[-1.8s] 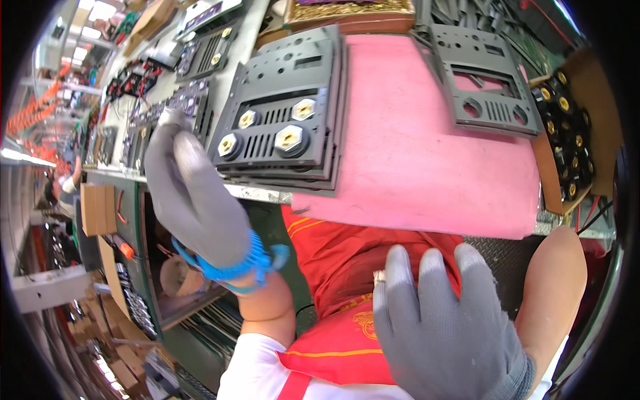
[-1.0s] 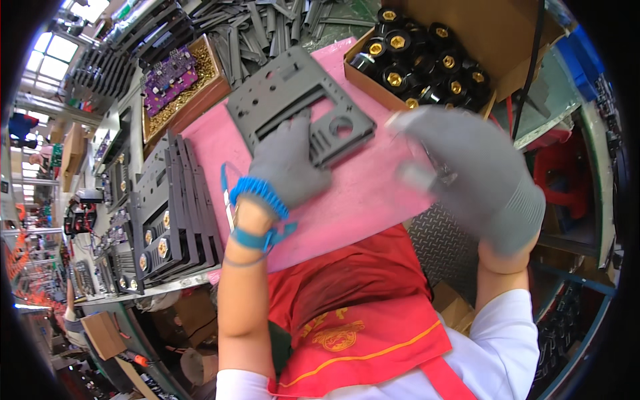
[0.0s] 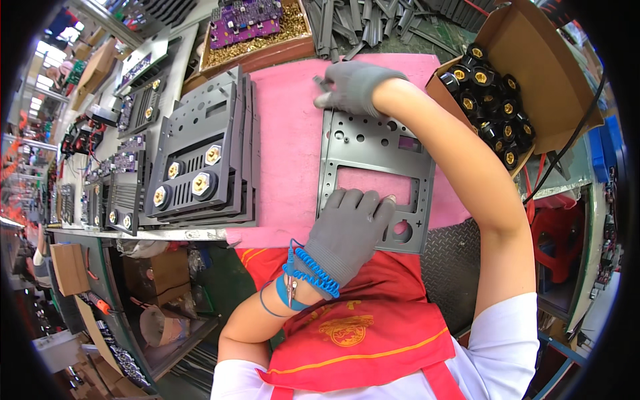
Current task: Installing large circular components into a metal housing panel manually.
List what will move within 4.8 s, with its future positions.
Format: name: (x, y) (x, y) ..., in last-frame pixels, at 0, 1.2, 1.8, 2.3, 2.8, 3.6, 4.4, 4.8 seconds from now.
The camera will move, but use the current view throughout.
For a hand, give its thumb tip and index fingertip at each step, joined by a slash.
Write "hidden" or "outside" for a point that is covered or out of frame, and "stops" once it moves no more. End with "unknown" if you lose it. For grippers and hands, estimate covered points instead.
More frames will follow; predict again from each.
grey metal housing panel: (376, 180) (371, 163) (371, 163) (371, 163) (371, 163) (371, 163) (368, 177) (372, 187)
grey metal housing panel: (374, 183) (352, 193) stops
black and brass socket body: hidden (415, 174) (319, 271) (323, 271) (326, 262) (330, 259) (357, 265) (360, 253)
hex nut with black collar: hidden hidden (332, 276) (333, 270) (334, 265) (340, 260) (360, 212) (366, 218)
left hand: (367, 239)/(389, 198) (397, 253)/(378, 203) (306, 279)/(323, 267) (310, 279)/(329, 269) (318, 270)/(329, 258) (317, 262)/(348, 248) (331, 269)/(355, 256) (331, 264)/(354, 253)
right hand: (326, 98)/(334, 84) (419, 190)/(417, 148) (337, 291)/(325, 266) (355, 301)/(326, 293) (349, 295)/(328, 284) (346, 276)/(342, 261) (372, 230)/(371, 213) (376, 240)/(375, 219)

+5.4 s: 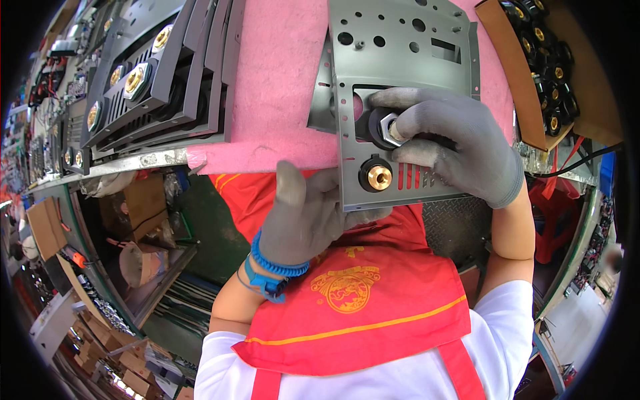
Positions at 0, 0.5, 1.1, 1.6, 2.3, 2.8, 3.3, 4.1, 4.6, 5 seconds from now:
grey metal housing panel: (405, 95) (404, 82) (401, 84) (405, 86) (413, 77) (415, 79) (406, 86) (408, 71) (400, 72) (400, 72)
black and brass socket body: (377, 176) hidden hidden hidden hidden hidden (376, 168) (352, 126) stops
hex nut with black collar: (388, 128) (366, 167) (377, 169) (380, 174) (387, 174) (382, 171) (365, 167) (350, 128) stops
black and brass socket body: hidden hidden hidden hidden hidden hidden hidden hidden (561, 102) (476, 153)
left hand: (304, 165)/(376, 159) (314, 158)/(374, 143) (338, 166)/(383, 157) (343, 174)/(380, 167) (356, 164)/(393, 157) (346, 165)/(389, 160) (332, 164)/(373, 153) (279, 172)/(329, 134) (296, 195)/(327, 167) (411, 263)/(432, 214)
right hand: (398, 165)/(403, 136) (396, 200)/(388, 169) (393, 221)/(394, 175) (399, 218)/(395, 178) (407, 201)/(400, 174) (400, 211)/(388, 174) (399, 214)/(409, 156) (404, 144)/(387, 90) (557, 106)/(571, 95) (470, 166)/(490, 104)

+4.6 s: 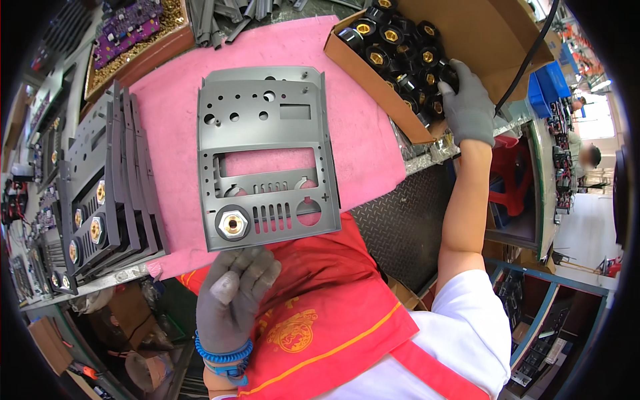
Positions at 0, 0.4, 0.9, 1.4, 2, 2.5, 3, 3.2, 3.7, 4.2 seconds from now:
grey metal housing panel: (266, 160) (266, 160) (266, 160) (266, 160) (266, 160) (266, 160) (266, 160) (266, 160) (266, 160) (266, 192)
black and brass socket body: (232, 223) (232, 223) (232, 223) (232, 223) (232, 223) (232, 223) (232, 223) (232, 223) (232, 223) (228, 257)
hex nut with black collar: (232, 223) (232, 223) (232, 223) (232, 223) (232, 223) (232, 223) (232, 223) (232, 223) (232, 223) (228, 257)
black and brass socket body: (447, 78) (336, 197) (241, 281) (248, 283) (255, 285) (258, 273) (269, 279) (272, 280) (290, 271) (324, 252)
hex nut with black collar: hidden hidden (255, 279) (263, 284) (271, 290) (268, 278) (278, 282) (281, 284) (314, 295) (304, 176)
left hand: (225, 277)/(246, 247) (323, 299)/(306, 263) (241, 306)/(248, 279) (258, 306)/(268, 274) (239, 319)/(255, 273) (246, 285)/(263, 266) (254, 285)/(271, 268) (254, 284)/(285, 269) (269, 276)/(293, 261) (316, 271)/(316, 252)
right hand: (444, 86)/(455, 64) (343, 205)/(322, 157) (267, 307)/(238, 274) (294, 333)/(268, 340) (296, 257)/(296, 234) (290, 303)/(275, 283) (294, 309)/(284, 287) (303, 299)/(291, 284) (321, 301)/(312, 295) (308, 206)/(311, 184)

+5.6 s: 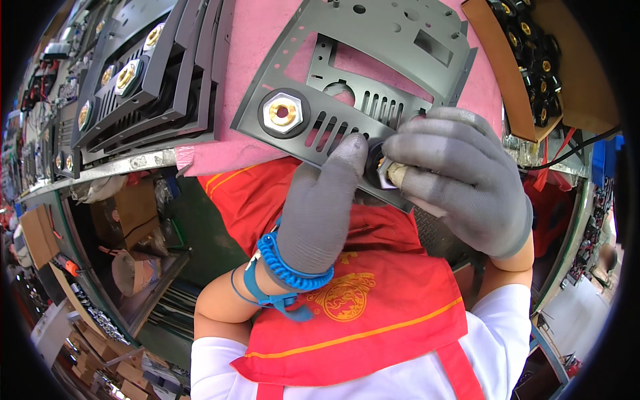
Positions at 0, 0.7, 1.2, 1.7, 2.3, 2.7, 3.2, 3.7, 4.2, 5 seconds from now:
grey metal housing panel: (360, 85) (362, 88) (373, 101) (376, 98) (385, 110) (388, 115) (389, 108) (385, 68) hidden (122, 20)
black and brass socket body: (283, 112) (300, 122) (320, 132) (319, 135) (308, 144) (300, 143) (306, 142) (318, 118) hidden (93, 61)
hex nut with black collar: (283, 112) (299, 122) (318, 132) (318, 135) (309, 144) (302, 143) (308, 142) (313, 119) hidden (93, 63)
black and brass socket body: (376, 165) hidden hidden (409, 186) hidden hidden hidden hidden hidden hidden
hex nut with black collar: (386, 170) (395, 173) (403, 185) (404, 185) (393, 200) (399, 204) (399, 201) hidden hidden hidden
left hand: (372, 170)/(361, 152) (372, 154)/(385, 161) (386, 165)/(394, 160) (377, 184)/(377, 160) (360, 219)/(370, 165) (352, 160)/(379, 159) (361, 161)/(384, 165) (404, 170)/(415, 152) (97, 116)/(107, 86) (101, 123)/(88, 110)
right hand: (406, 196)/(407, 175) (404, 203)/(409, 176) (408, 212)/(415, 184) (410, 212)/(425, 185) (411, 236)/(401, 208) (437, 279)/(417, 207) (420, 273)/(401, 201) (426, 251)/(416, 210) unknown

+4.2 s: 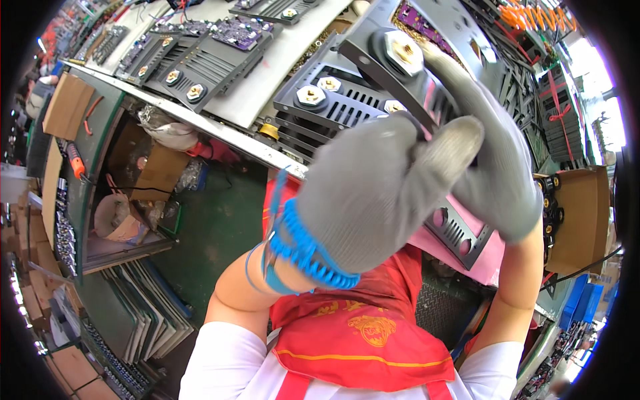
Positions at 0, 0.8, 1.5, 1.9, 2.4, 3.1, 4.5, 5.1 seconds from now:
grey metal housing panel: (435, 55) (366, 58) (398, 70) stops
grey metal housing panel: (458, 225) (458, 225) (464, 203) (458, 213) (450, 209) (450, 209) (444, 210) (450, 221)
black and brass socket body: (402, 50) (330, 59) (342, 60) stops
hex nut with black collar: (399, 52) (330, 60) (345, 62) stops
black and brass socket body: hidden hidden hidden (531, 208) (467, 248) (424, 267) (429, 267) hidden
hex nut with black collar: hidden hidden hidden hidden hidden hidden (465, 222) (445, 273)
left hand: (415, 152)/(410, 133) (335, 120)/(331, 99) (430, 255)/(444, 243) (423, 261)/(436, 258) (461, 269)/(463, 236) (402, 265)/(406, 265) (409, 260)/(420, 265) (433, 280)/(440, 264)
right hand: (420, 146)/(428, 52) (383, 93)/(372, 86) (497, 162)/(496, 139) (524, 218)/(535, 196) (455, 257)/(483, 229) (421, 321)/(409, 321) (460, 238)/(473, 228) (445, 292)/(453, 274)

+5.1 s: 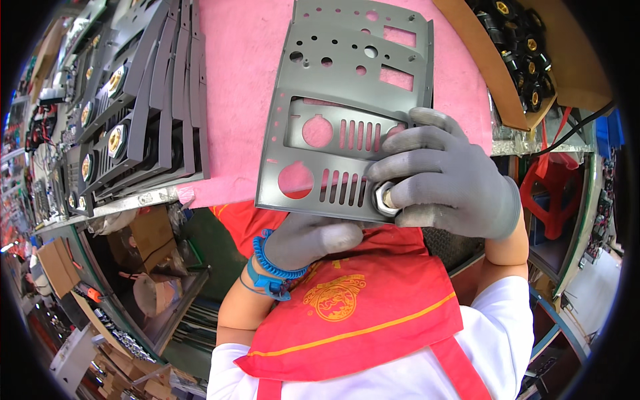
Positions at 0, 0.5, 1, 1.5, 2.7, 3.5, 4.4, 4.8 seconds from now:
grey metal housing panel: (345, 122) (350, 116) (355, 117) (357, 115) (360, 115) (360, 116) (358, 125) (358, 122)
black and brass socket body: hidden hidden hidden (403, 186) hidden (403, 190) (390, 198) hidden
hex nut with black collar: (387, 197) (390, 186) (395, 186) (397, 186) (388, 189) (399, 190) (389, 197) (400, 185)
left hand: (367, 220)/(382, 180) (350, 160)/(383, 161) (360, 163)/(382, 164) (363, 164)/(385, 160) (366, 188)/(377, 178) (360, 168)/(390, 163) (372, 189)/(389, 166) (368, 217)/(375, 177)
right hand: (404, 220)/(396, 196) (409, 205)/(405, 187) (406, 208)/(407, 185) (416, 220)/(438, 183) (411, 222)/(406, 211) (419, 200)/(400, 179) (450, 177)/(402, 144) (424, 224)/(406, 199)

